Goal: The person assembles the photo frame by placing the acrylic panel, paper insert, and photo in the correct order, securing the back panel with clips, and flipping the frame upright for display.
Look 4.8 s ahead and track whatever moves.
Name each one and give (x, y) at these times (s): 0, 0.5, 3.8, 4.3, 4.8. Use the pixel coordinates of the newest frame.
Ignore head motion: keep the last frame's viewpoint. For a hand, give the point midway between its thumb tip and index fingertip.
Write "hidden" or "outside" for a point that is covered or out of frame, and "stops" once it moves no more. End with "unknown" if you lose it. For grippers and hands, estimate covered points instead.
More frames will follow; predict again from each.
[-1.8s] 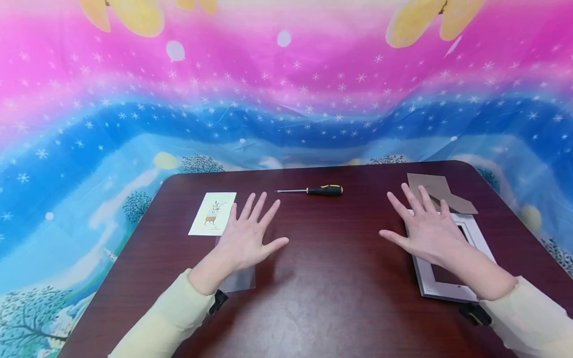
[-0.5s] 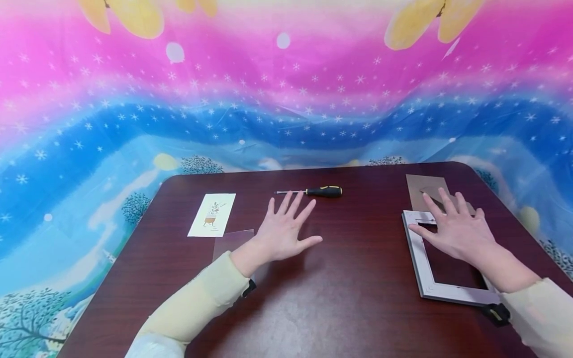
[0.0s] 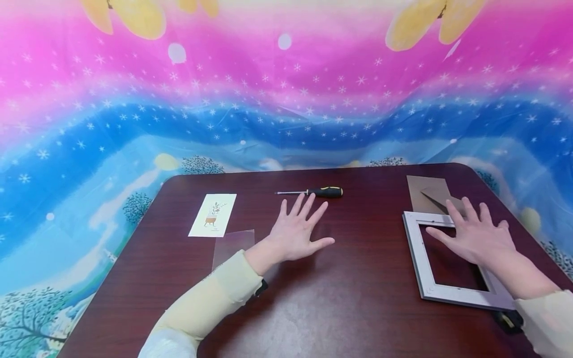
white photo frame: (454, 259) (454, 259) (441, 253) (440, 252) (429, 248)
right hand: (444, 215) (461, 225) unknown

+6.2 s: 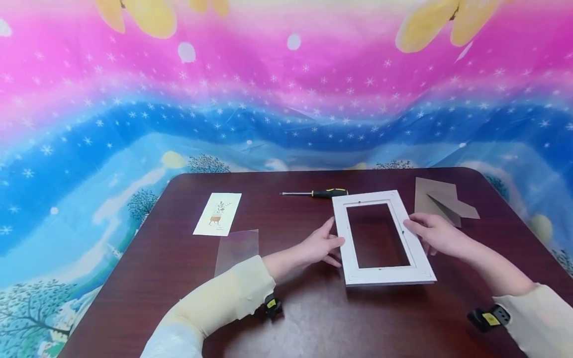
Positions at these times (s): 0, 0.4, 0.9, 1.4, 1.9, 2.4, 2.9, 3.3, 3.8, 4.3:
white photo frame: (378, 236) (359, 237) (340, 238) (332, 239) (329, 240) stops
left hand: (344, 228) (326, 228) (309, 228) (303, 228) (300, 230) (300, 233) (299, 233) (300, 233) (301, 233) (297, 239)
right hand: (407, 223) (388, 220) (370, 224) (363, 222) (358, 224) (357, 227) stops

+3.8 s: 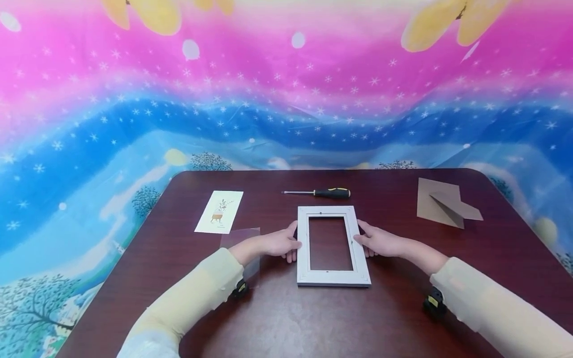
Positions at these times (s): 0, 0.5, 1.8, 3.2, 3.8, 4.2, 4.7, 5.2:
left hand: (302, 232) (298, 238) (235, 254) (235, 247) (233, 245) (231, 246) (228, 236) (226, 222)

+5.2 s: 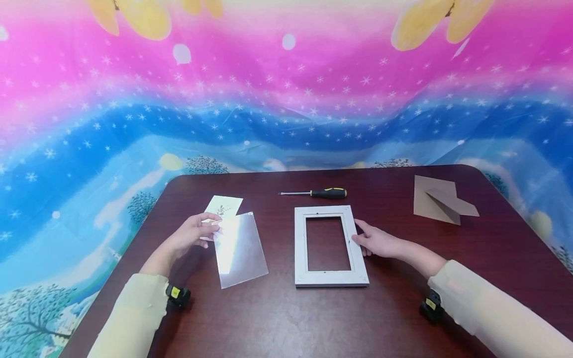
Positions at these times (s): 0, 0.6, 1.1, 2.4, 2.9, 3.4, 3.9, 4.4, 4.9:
clear acrylic panel: (240, 250) (255, 222) (280, 208) (318, 210) (321, 222) (322, 228) (323, 232) (324, 235) (326, 240)
left hand: (222, 225) (234, 200) (255, 189) (299, 190) (303, 196) (304, 202) (307, 205) (310, 208) (312, 212)

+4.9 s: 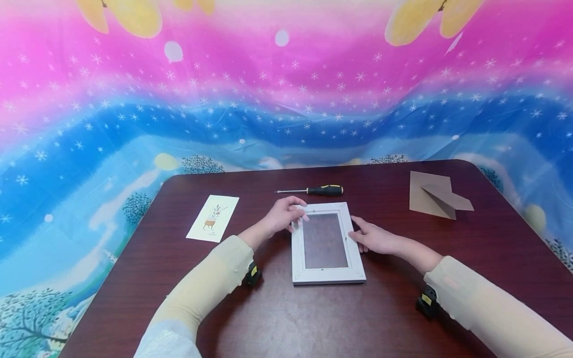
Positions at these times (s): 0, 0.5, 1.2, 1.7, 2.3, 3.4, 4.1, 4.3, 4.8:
left hand: (309, 210) (311, 211) (315, 214) (316, 217) (315, 217) (314, 218) (300, 224) (286, 225) (235, 218)

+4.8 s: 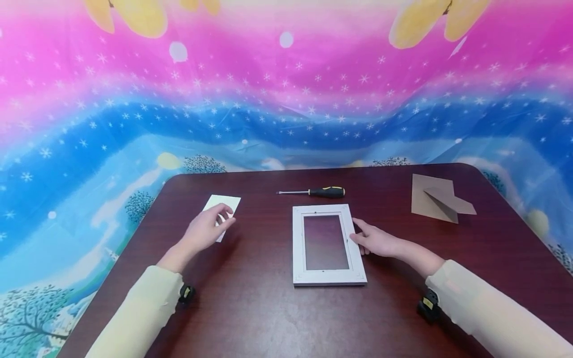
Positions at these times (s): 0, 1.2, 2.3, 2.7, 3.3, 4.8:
left hand: (236, 218) (207, 224) (209, 222) (206, 218) (201, 221) (205, 218)

